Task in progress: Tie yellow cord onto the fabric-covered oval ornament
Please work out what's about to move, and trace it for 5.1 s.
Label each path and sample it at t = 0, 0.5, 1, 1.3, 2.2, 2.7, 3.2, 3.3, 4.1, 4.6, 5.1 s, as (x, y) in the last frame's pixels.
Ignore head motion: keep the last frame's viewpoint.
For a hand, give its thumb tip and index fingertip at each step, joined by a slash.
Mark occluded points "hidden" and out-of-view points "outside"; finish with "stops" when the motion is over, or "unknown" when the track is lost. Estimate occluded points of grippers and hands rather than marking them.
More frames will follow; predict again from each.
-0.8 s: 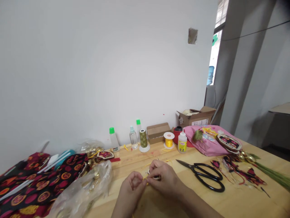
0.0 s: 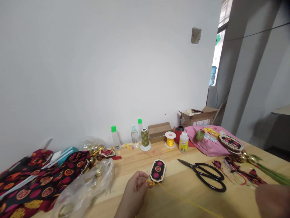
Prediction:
black and red fabric-covered oval ornament: (158, 171) (159, 170) (159, 169) (159, 168) (160, 171) (157, 170) (158, 170) (158, 169) (159, 169) (157, 170) (152, 166)
length of yellow cord: (165, 190) (152, 187) (156, 176) (157, 172) (159, 176) (157, 174) (157, 175) (156, 174) (159, 172) (159, 168) (150, 163)
left hand: (152, 181)/(149, 179) (155, 186)/(154, 183) (157, 178)/(159, 183) (153, 175)/(155, 178) (158, 180)/(158, 187) (153, 175)/(156, 184) (154, 176)/(156, 186) (152, 174)/(156, 183) (156, 177)/(157, 186) (154, 176)/(155, 184) (150, 171)/(151, 177)

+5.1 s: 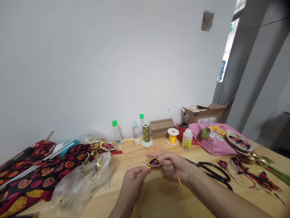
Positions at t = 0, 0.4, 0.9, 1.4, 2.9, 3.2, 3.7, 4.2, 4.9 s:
black and red fabric-covered oval ornament: (154, 162) (157, 160) (158, 159) (158, 159) (157, 155) (157, 155) (157, 157) (158, 160) (156, 160)
length of yellow cord: (152, 160) (151, 179) (151, 176) (152, 171) (151, 169) (150, 167) (152, 169) (155, 173) (153, 169)
left hand: (151, 168)/(152, 173) (150, 166)/(153, 171) (153, 168)/(155, 168) (152, 169)/(155, 169) (153, 167)/(151, 170) (152, 168)/(148, 167) (151, 168)/(144, 168) (155, 172)/(150, 170) (154, 173)/(154, 174)
right hand: (161, 162)/(150, 156) (162, 196)/(146, 189) (161, 196)/(150, 200) (161, 185)/(153, 175) (153, 171)/(151, 174) (155, 170)/(153, 176) (153, 168)/(155, 170) unknown

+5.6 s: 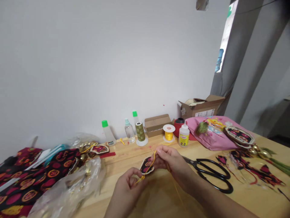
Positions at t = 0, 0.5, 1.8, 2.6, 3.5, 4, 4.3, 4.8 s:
length of yellow cord: (147, 171) (152, 168) (148, 173) (147, 175) (144, 175) (146, 177) stops
left hand: (148, 177)/(142, 180) (147, 176)/(150, 184) (145, 173)/(145, 181) (149, 179)/(150, 181) (148, 178)/(145, 178) (150, 180)/(149, 181) (152, 181)/(152, 180) (147, 177)/(149, 182)
right hand: (157, 148)/(156, 155) (159, 144)/(159, 150) (147, 182)/(145, 174) (148, 171)/(146, 180) (149, 168)/(146, 176) (149, 170)/(157, 178) (149, 169)/(155, 180) (149, 169)/(151, 182)

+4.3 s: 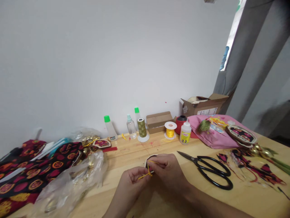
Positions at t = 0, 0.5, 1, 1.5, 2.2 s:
left hand: (154, 175)/(153, 174) (149, 171)/(150, 176) (149, 171)/(150, 176) (149, 170)/(152, 172) (147, 170)/(149, 174)
right hand: (151, 163)/(156, 175) (151, 164)/(152, 176) (154, 160)/(150, 168) (151, 161)/(149, 168) (154, 161)/(150, 165)

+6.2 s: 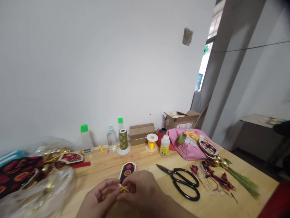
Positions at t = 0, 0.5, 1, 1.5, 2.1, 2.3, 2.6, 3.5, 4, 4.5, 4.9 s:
black and red fabric-covered oval ornament: (127, 173) (128, 173) (127, 175) (126, 175) (125, 175) (124, 176) (124, 175) (125, 178) (124, 183) (123, 185) (124, 187)
length of yellow cord: (123, 189) (117, 194) (122, 190) (123, 188) (122, 186) (121, 187) (120, 184) (120, 184) (120, 188) (122, 188) (124, 191)
right hand: (118, 199)/(122, 191) (123, 196)/(127, 198) (126, 194)/(129, 195) (129, 181)/(127, 187) (128, 177)/(126, 184) (128, 175)/(127, 183) (127, 173)/(130, 181) (129, 172)/(128, 179) (129, 176)/(126, 182) (129, 179)/(126, 180) (132, 180)/(128, 182)

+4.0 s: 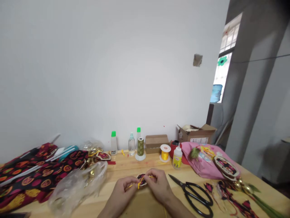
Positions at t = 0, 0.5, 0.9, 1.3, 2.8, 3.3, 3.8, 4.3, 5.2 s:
length of yellow cord: (139, 183) (141, 184) (142, 186) (141, 181) (143, 183) (145, 183) (146, 183) (144, 181) (143, 183)
left hand: (140, 184)/(143, 185) (143, 184)/(148, 185) (146, 189)/(147, 194) (143, 186)/(142, 189) (141, 183)/(142, 186) (146, 185)/(145, 190) (147, 186)/(148, 190) (144, 185)/(146, 187) (143, 185)/(148, 183)

